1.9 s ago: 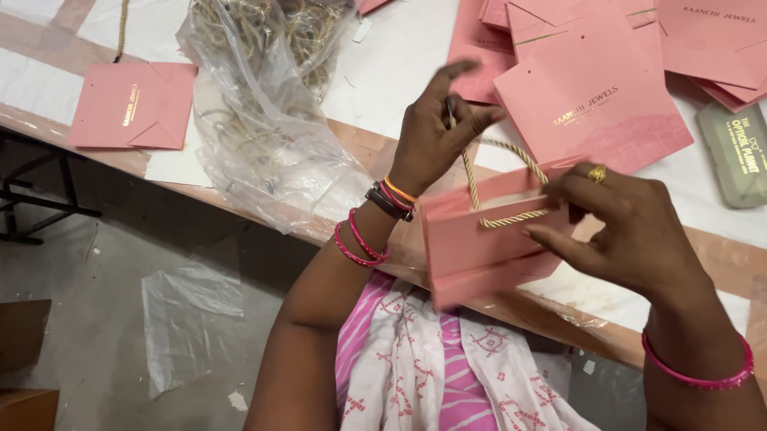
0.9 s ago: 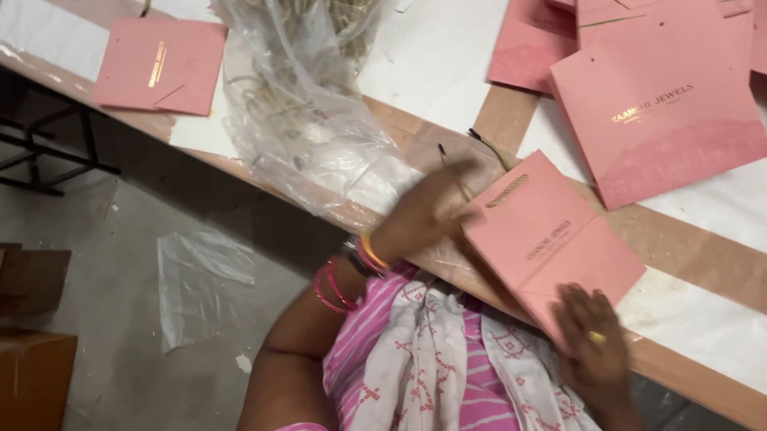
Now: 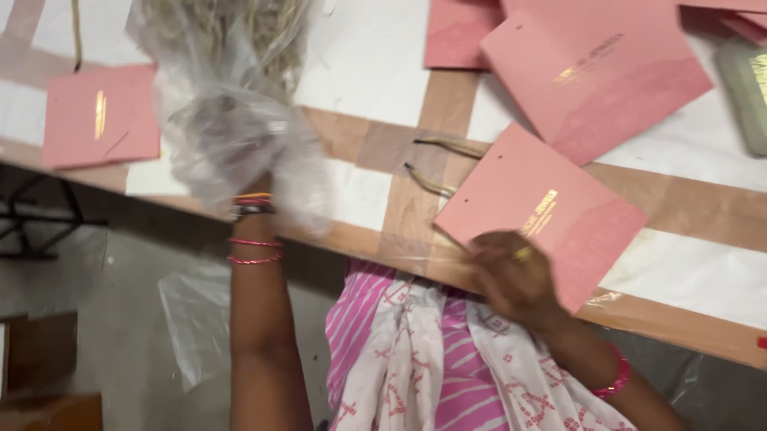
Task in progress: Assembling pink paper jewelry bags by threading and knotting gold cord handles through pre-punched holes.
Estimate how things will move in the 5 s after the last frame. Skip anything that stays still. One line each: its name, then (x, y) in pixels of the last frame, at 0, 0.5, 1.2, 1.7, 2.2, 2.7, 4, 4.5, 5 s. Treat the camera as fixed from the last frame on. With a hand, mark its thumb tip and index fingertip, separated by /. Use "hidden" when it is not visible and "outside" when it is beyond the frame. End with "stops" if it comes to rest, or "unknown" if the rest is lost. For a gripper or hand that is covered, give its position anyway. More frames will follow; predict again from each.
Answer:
clear plastic bag of gold cords: (234, 96) (229, 98) (230, 140) (237, 99) (244, 126) (238, 133) stops
bunch of gold cords: hidden hidden hidden hidden (306, 198) (355, 61) (368, 83) (357, 73) (357, 73)
gold cord handle with black tips: hidden hidden hidden hidden hidden hidden (396, 147) (484, 69) (586, 257)
left hand: (292, 158)/(287, 131) (265, 99)/(260, 81) (228, 98)/(236, 98) (269, 152)/(287, 155) (325, 190)/(348, 193) (350, 13)/(382, 43) (394, 168)/(387, 116) (392, 128)/(394, 112) (497, 245)/(517, 188)
right hand: (478, 265)/(479, 254) (434, 295)/(439, 289) (418, 304)/(417, 294) (309, 243)/(273, 192) (307, 149)/(316, 113) (328, 228)/(325, 179) (409, 177)/(411, 169) (531, 81)/(523, 69) (612, 267)/(606, 257)

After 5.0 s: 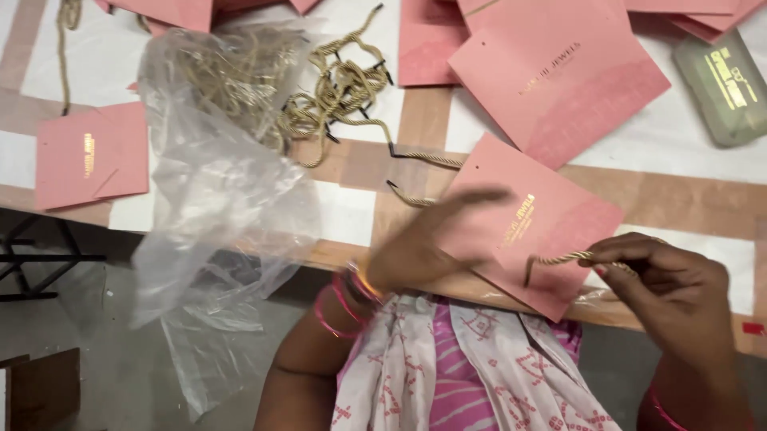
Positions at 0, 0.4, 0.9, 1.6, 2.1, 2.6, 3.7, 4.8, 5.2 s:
pink paper jewelry bag: (533, 221) (533, 221) (533, 221) (480, 226) (484, 220) (505, 222) (531, 204) (495, 261) (479, 273)
gold cord handle with black tips: (425, 177) (425, 177) (425, 177) (385, 174) (387, 200) (412, 200) (440, 184) (411, 177) (381, 207)
gold cord handle with black tips: (581, 257) (566, 233) (532, 256) (572, 243) (557, 242) (556, 239) (548, 223) (545, 243) (552, 225)
left hand: (490, 252)/(504, 194) (492, 246)/(504, 228) (502, 254)/(509, 244) (473, 209)/(477, 173) (490, 246)/(501, 200) (515, 241)/(509, 211) (516, 232)/(516, 213) (518, 214)/(532, 205) (506, 196)/(497, 193)
right hand: (608, 265)/(601, 256) (614, 246)/(617, 232) (527, 259)/(523, 249) (541, 224)/(547, 215) (528, 225)/(538, 220) (535, 221)/(544, 222) (536, 205)/(541, 205) (533, 208)/(527, 201) (518, 216)/(560, 187)

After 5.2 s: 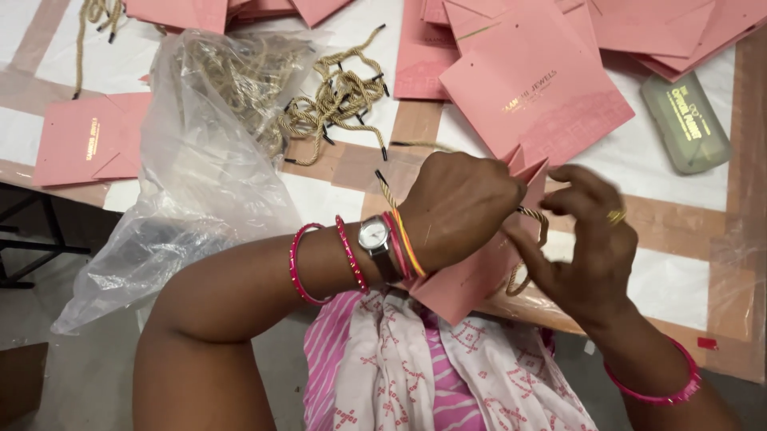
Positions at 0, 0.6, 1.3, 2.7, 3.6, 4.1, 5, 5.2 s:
pink paper jewelry bag: (479, 257) (486, 235) (489, 239) (482, 195) (478, 200) (501, 194) (514, 200) (511, 200)
gold cord handle with black tips: (393, 186) (537, 116) (482, 214) (487, 112) (477, 117) (514, 128) (526, 144) (518, 144)
gold cord handle with black tips: (539, 233) (532, 242) (519, 195) (511, 168) (522, 176) (521, 167) (530, 177) (529, 177)
left hand: (498, 203)/(490, 200) (538, 213)/(530, 193) (463, 162)/(465, 102) (447, 233)/(448, 209) (441, 229)/(444, 206) (473, 260)/(484, 228) (490, 270)/(495, 231) (489, 273)/(493, 230)
right hand: (509, 222)/(551, 195) (522, 247)/(525, 209) (526, 240)/(526, 217) (495, 241)/(515, 240) (527, 273)/(533, 261) (503, 255)/(507, 255) (498, 266)/(498, 276) (499, 264)/(500, 268)

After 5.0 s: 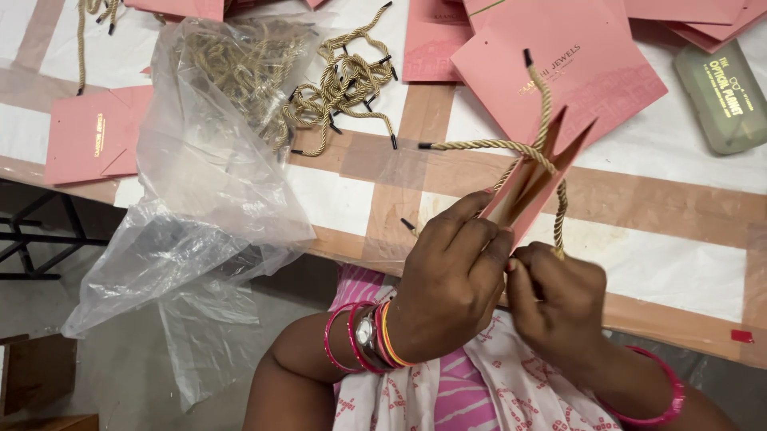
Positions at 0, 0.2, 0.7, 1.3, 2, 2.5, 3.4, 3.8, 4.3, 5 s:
pink paper jewelry bag: (527, 192) (524, 192) (516, 187) (505, 188) (577, 228) (620, 235) (627, 252) (606, 273) (602, 282) (581, 255)
gold cord handle with black tips: (539, 132) (531, 132) (518, 133) (508, 134) (578, 169) (625, 187) (632, 211) (639, 230) (645, 264) (593, 220)
gold cord handle with black tips: (545, 165) (544, 166) (535, 163) (531, 164) (580, 193) (598, 205) (614, 216) (614, 244) (590, 285) (593, 245)
left hand: (503, 266)/(507, 226) (502, 269)/(505, 224) (494, 263)/(500, 218) (490, 270)/(496, 214) (525, 286)/(520, 275) (572, 299)/(601, 279) (566, 314)/(579, 300) (561, 250)/(560, 235) (515, 305)/(514, 294) (489, 159)/(493, 168)
right hand: (512, 260)/(512, 269) (512, 258)/(514, 262) (497, 245)/(504, 248) (488, 260)/(518, 254) (547, 305)/(564, 268) (555, 321)/(559, 293) (575, 332)/(567, 312) (591, 343)/(571, 319) (585, 353)/(629, 326) (545, 319)/(536, 297)

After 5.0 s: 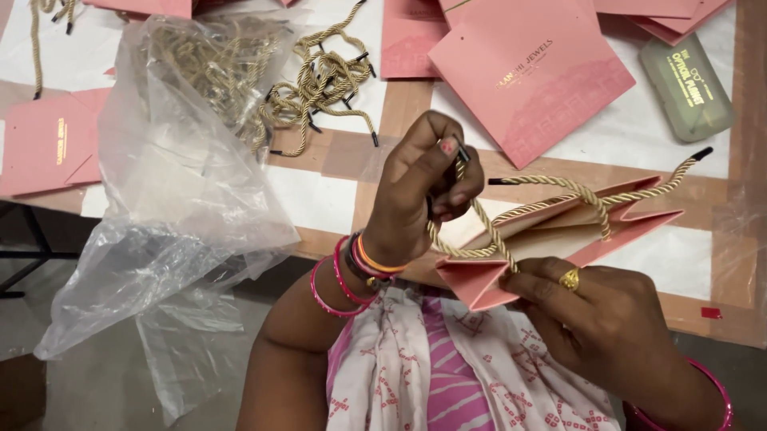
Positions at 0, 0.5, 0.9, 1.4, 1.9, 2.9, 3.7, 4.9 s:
pink paper jewelry bag: (554, 239) (544, 229) (545, 230) (530, 213) (490, 190) (505, 200) hidden hidden
pink paper jewelry bag: (531, 69) (531, 69) (531, 69) (531, 69) (531, 69) (531, 69) (531, 69) (476, 195)
gold cord handle with black tips: (563, 204) (555, 200) (558, 200) (523, 197) (509, 81) (501, 126) hidden hidden
gold cord handle with black tips: (563, 227) (556, 232) (564, 236) (534, 151) (466, 119) (481, 95) hidden hidden
left hand: (458, 147)/(462, 156) (554, 181)/(564, 127) (564, 179)/(562, 168) (501, 127)/(481, 51) (437, 193)/(446, 180) (420, 226)/(432, 182) (323, 0)/outside (391, 196)/(386, 167)
right hand: (522, 305)/(513, 284) (611, 256)/(636, 211) (584, 246)/(597, 212) (557, 232)/(568, 213) (547, 198)/(574, 159) (545, 223)/(560, 176) (531, 200)/(538, 183) (588, 192)/(646, 174)

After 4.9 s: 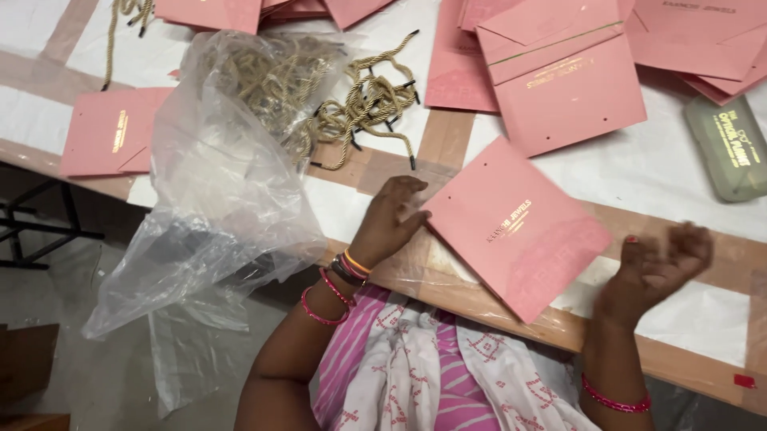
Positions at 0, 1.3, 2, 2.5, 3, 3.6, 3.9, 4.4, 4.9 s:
pink paper jewelry bag: (515, 225) (519, 215) (506, 210) (506, 213) (506, 213) (506, 213) (506, 213) (506, 213) (519, 222)
gold cord handle with black tips: hidden (541, 285) (522, 234) (570, 234) (563, 233) (551, 233) (550, 231) (575, 244) (591, 250)
left hand: (427, 215)/(425, 186) (469, 268)/(473, 264) (485, 245)/(492, 238) (488, 248)/(497, 241) (486, 247)/(495, 242) (484, 245)/(492, 241) (482, 243)/(490, 241) (485, 238)/(488, 229) (488, 168)/(474, 134)
right hand: (629, 235)/(691, 225) (605, 342)/(598, 310) (524, 212)/(553, 174) (554, 183)/(554, 181) (548, 183)/(550, 183) (536, 175)/(558, 191) (573, 178)/(565, 174) (495, 254)/(501, 231) (522, 239)/(525, 233)

